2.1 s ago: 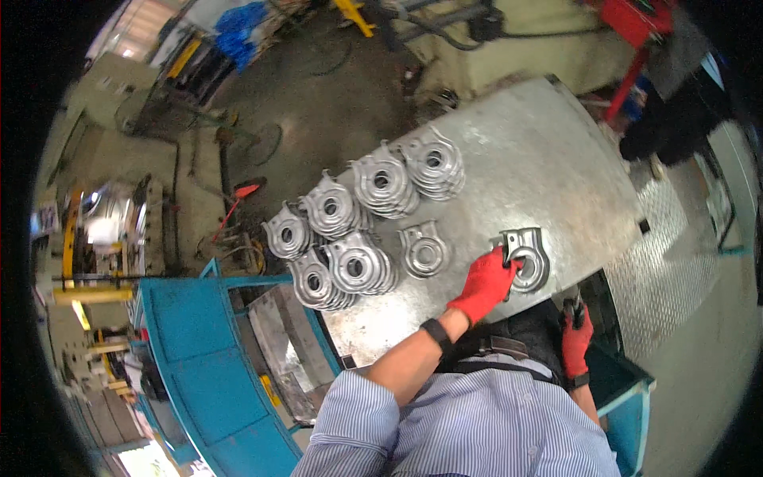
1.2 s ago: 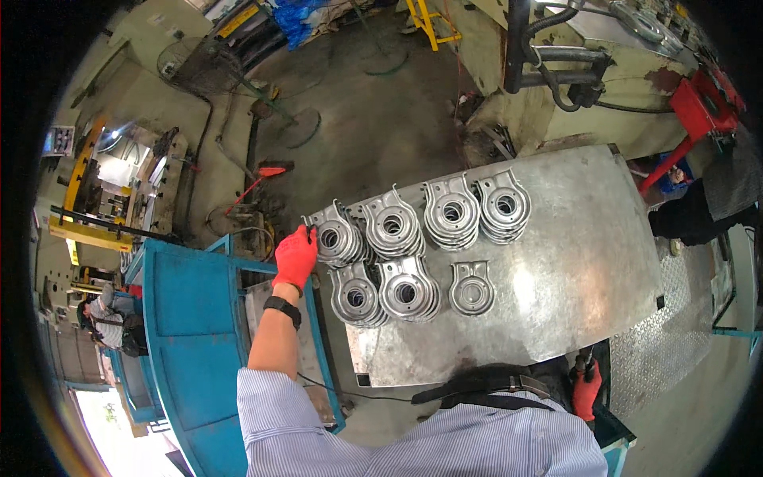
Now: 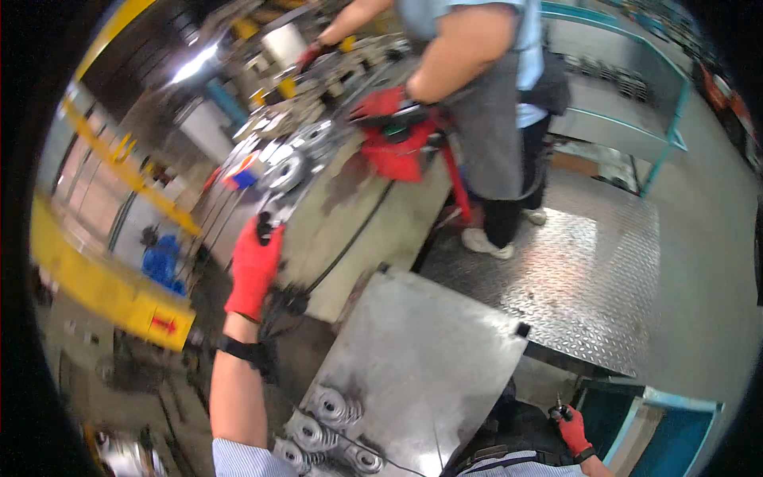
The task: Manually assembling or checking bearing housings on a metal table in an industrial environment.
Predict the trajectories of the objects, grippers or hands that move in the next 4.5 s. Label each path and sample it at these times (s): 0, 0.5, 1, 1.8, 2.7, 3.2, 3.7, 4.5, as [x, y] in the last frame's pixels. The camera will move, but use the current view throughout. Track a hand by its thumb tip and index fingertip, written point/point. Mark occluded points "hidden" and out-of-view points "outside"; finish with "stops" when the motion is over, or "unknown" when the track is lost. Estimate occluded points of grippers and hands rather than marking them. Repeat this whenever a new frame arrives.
small handheld deburring tool: [559, 411] [586, 414] [580, 397] [580, 386] [503, 438] [485, 447] [485, 444] [490, 440]
stamped metal bearing housing: [284, 172] [298, 142] [247, 193] [432, 391] [431, 418] [442, 434] [445, 432] [449, 430]
stamped metal bearing housing: [288, 178] [303, 150] [252, 197] [440, 391] [453, 398] stops
left hand: [286, 227]/[271, 218] [296, 181]/[277, 162] [265, 208]/[241, 189] [433, 391]/[422, 388] [424, 428]/[427, 429] [444, 443]/[443, 443] [447, 442]/[445, 444] [448, 440]/[446, 437]
right hand: [558, 419]/[561, 410] [584, 419]/[588, 415] [578, 403]/[580, 401] [580, 391]/[584, 379] [505, 447]/[504, 433] [492, 454]/[491, 440] [491, 453]/[493, 439] [494, 448]/[498, 434]

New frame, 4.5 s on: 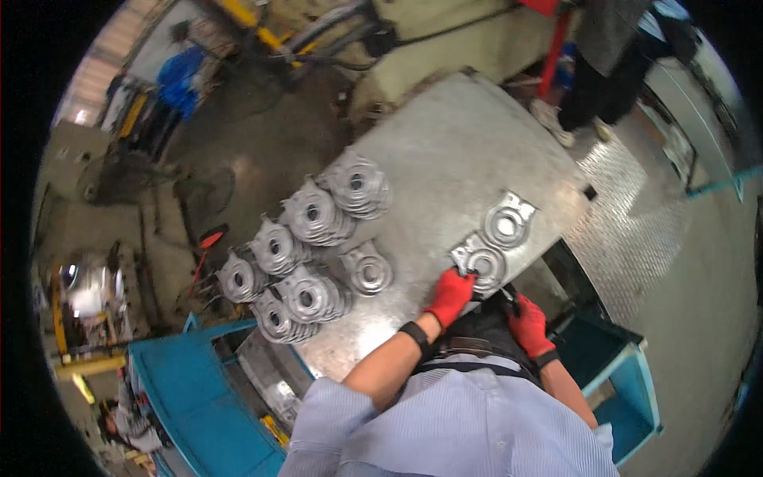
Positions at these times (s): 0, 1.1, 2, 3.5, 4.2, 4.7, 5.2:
small handheld deburring tool: [511, 299] [546, 293] [526, 305] [510, 294] stops
stamped metal bearing housing: [482, 264] [243, 280] [233, 281] stops
stamped metal bearing housing: [508, 223] [508, 223] [506, 223] [491, 251] [489, 250] [487, 247] [493, 252]
left hand: [479, 274]/[472, 272] [235, 290]/[229, 294] [502, 230]/[483, 203] [490, 262]/[478, 267] [486, 261]/[475, 266] [483, 261]/[474, 266] [495, 261]/[483, 265]
right hand: [513, 311]/[520, 297] [548, 303]/[555, 287] [525, 316]/[535, 301] [511, 307]/[518, 294] [511, 306]/[520, 293] [510, 306]/[520, 290] [515, 305]/[524, 288]

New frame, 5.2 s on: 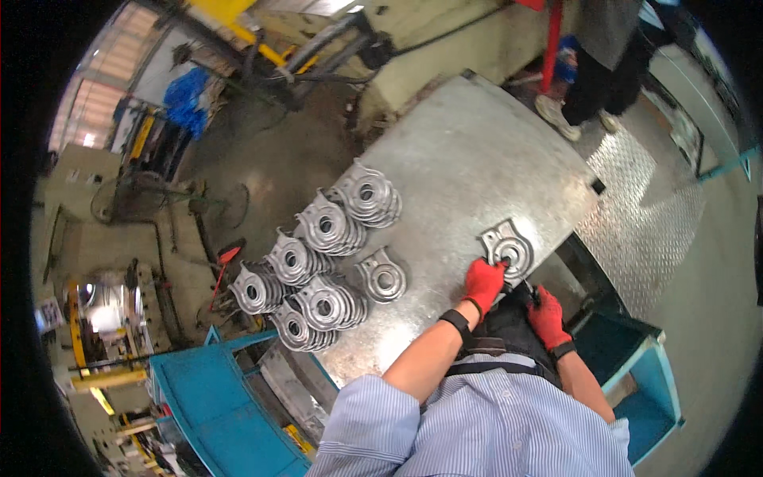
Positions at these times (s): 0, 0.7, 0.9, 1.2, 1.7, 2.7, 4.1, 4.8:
small handheld deburring tool: [533, 295] [556, 288] [553, 286] [553, 288] [552, 288] [606, 304] [626, 280] [572, 289]
stamped metal bearing housing: [508, 253] [356, 252] [289, 259] stops
stamped metal bearing housing: hidden outside outside outside outside outside [487, 177] [506, 214]
stamped metal bearing housing: hidden hidden hidden hidden hidden outside [497, 180] [513, 222]
left hand: [510, 261]/[498, 266] [346, 257]/[338, 260] [285, 262]/[279, 269] [292, 271]/[288, 276] [285, 274]/[272, 274] outside [472, 178]/[470, 167] [498, 220]/[488, 217]
right hand: [532, 304]/[540, 287] [552, 297]/[563, 282] [551, 297]/[561, 280] [551, 299]/[559, 281] [551, 297]/[558, 285] [603, 309]/[603, 311] [626, 284]/[626, 283] [573, 298]/[576, 283]

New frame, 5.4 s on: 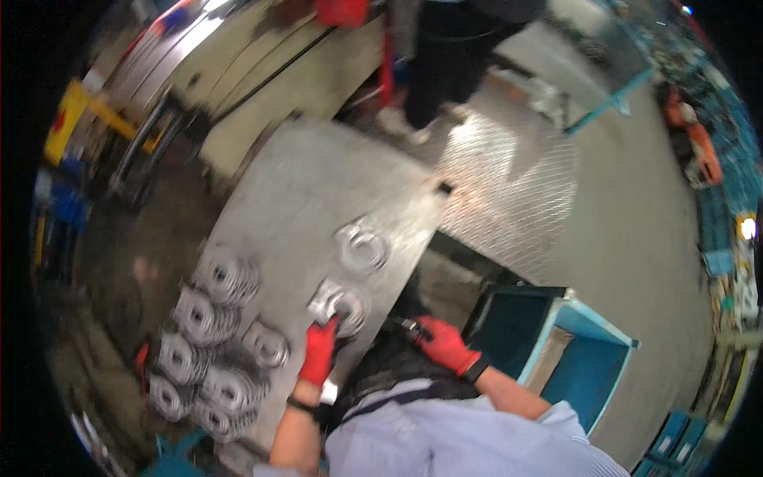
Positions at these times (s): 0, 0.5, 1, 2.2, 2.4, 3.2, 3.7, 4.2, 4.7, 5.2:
small handheld deburring tool: [412, 328] [408, 323] [406, 323] [413, 319] [427, 312] [432, 318] [425, 316] [422, 315] [411, 310] [413, 313]
stamped metal bearing housing: [340, 308] [363, 302] [362, 301] [367, 301] [349, 307] [202, 320] [192, 320] stops
stamped metal bearing housing: [362, 246] [362, 246] [362, 246] [362, 246] [362, 246] [362, 246] [362, 246] [360, 257] [371, 285] [373, 285]
left hand: [343, 317]/[345, 322] [365, 315]/[356, 323] [362, 315]/[355, 324] [367, 311]/[358, 318] [345, 317]/[339, 322] [192, 329]/[186, 329] [246, 298]/[236, 290] [363, 264]/[344, 262] [370, 292]/[358, 292] [372, 292]/[360, 292]
right hand: [421, 339]/[419, 321] [415, 333]/[413, 315] [412, 333]/[413, 315] [417, 327]/[418, 313] [429, 322]/[429, 304] [433, 325]/[437, 307] [429, 328]/[430, 312] [426, 325]/[426, 307] [419, 322]/[418, 303] [418, 322]/[418, 304]

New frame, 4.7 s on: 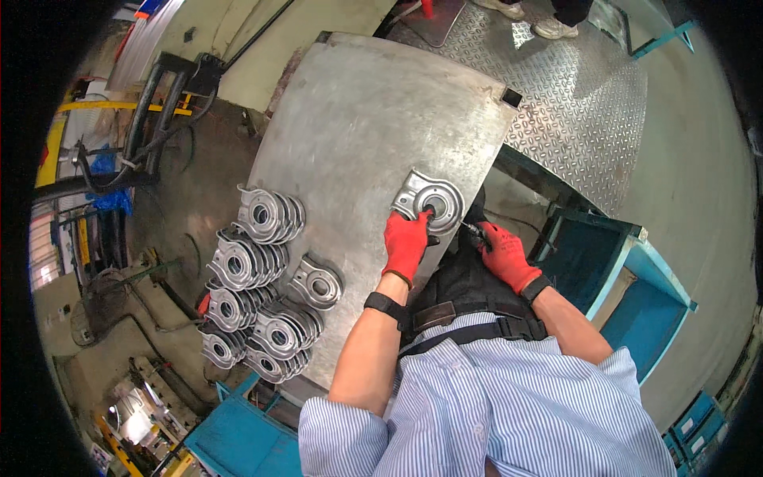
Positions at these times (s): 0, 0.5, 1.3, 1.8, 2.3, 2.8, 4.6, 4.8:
small handheld deburring tool: [477, 233] [478, 235] [482, 233] [501, 227] [498, 226] [493, 234] [574, 194] [575, 193]
stamped metal bearing housing: [432, 204] [433, 204] [435, 204] [380, 250] [259, 377] [261, 370] stops
left hand: [431, 213]/[417, 212] [432, 212]/[419, 212] [434, 216]/[420, 213] [375, 263]/[368, 263] [263, 381]/[261, 381] [269, 376]/[263, 377] outside [162, 11]/[153, 13]
right hand: [484, 246]/[484, 225] [483, 247]/[484, 225] [488, 246]/[488, 226] [504, 233]/[504, 216] [498, 236]/[497, 215] [498, 242]/[497, 227] [574, 200]/[578, 194] [572, 198]/[576, 190]

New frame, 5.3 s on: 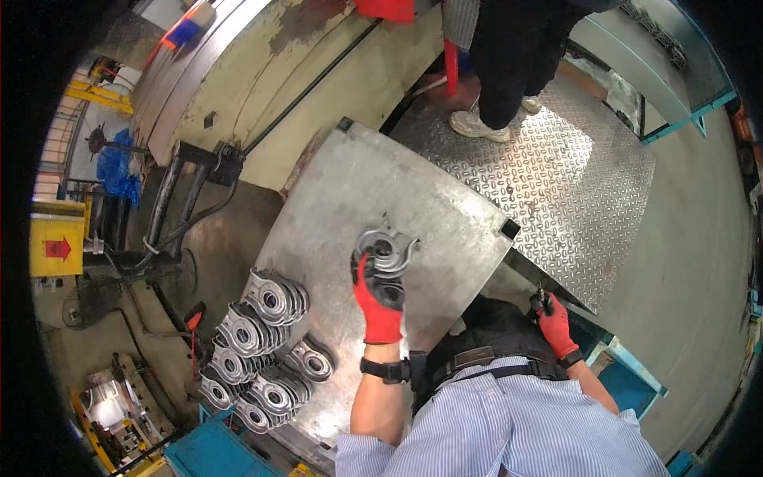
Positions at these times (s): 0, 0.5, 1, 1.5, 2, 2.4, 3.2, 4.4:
small handheld deburring tool: [542, 301] [527, 320] [478, 349] [452, 347] [451, 342] [450, 344] [452, 344] [466, 339]
stamped metal bearing housing: [384, 252] [425, 275] [401, 317] [413, 322] [413, 322] [413, 322] [415, 321] [355, 363]
stamped metal bearing housing: [391, 256] [429, 282] [434, 278] stops
left hand: [373, 260]/[372, 246] [419, 278]/[408, 272] [399, 324]/[401, 324] [414, 333]/[411, 328] [414, 333]/[412, 329] [414, 332]/[410, 331] [414, 331]/[409, 334] [352, 370]/[350, 365]
right hand: [542, 309]/[548, 295] [526, 328]/[531, 315] [478, 359]/[482, 341] [458, 357]/[457, 341] [458, 353]/[458, 336] [456, 354]/[457, 336] [456, 354]/[458, 337] [467, 346]/[466, 330]

